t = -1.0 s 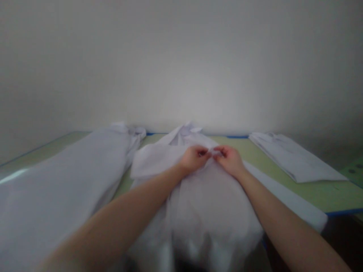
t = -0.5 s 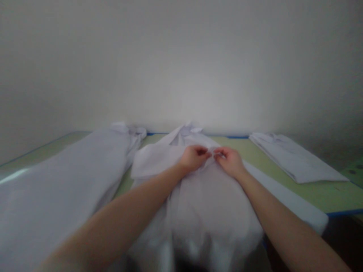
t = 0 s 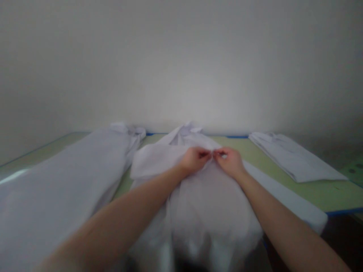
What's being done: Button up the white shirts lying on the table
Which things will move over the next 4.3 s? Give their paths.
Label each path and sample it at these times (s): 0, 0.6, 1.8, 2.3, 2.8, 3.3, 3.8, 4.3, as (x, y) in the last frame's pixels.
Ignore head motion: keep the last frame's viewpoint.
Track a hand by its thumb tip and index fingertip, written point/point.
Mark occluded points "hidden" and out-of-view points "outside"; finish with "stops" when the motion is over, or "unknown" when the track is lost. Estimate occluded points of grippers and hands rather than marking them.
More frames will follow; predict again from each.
left hand: (212, 157)/(213, 157) (209, 158)/(212, 157) (211, 160)/(211, 160) stops
right hand: (215, 154)/(214, 154) (213, 157)/(213, 158) (214, 159)/(212, 160) (214, 160)/(211, 162) (214, 160)/(212, 161) (215, 156)/(218, 156) (215, 157)/(215, 155) (216, 157)/(216, 158)

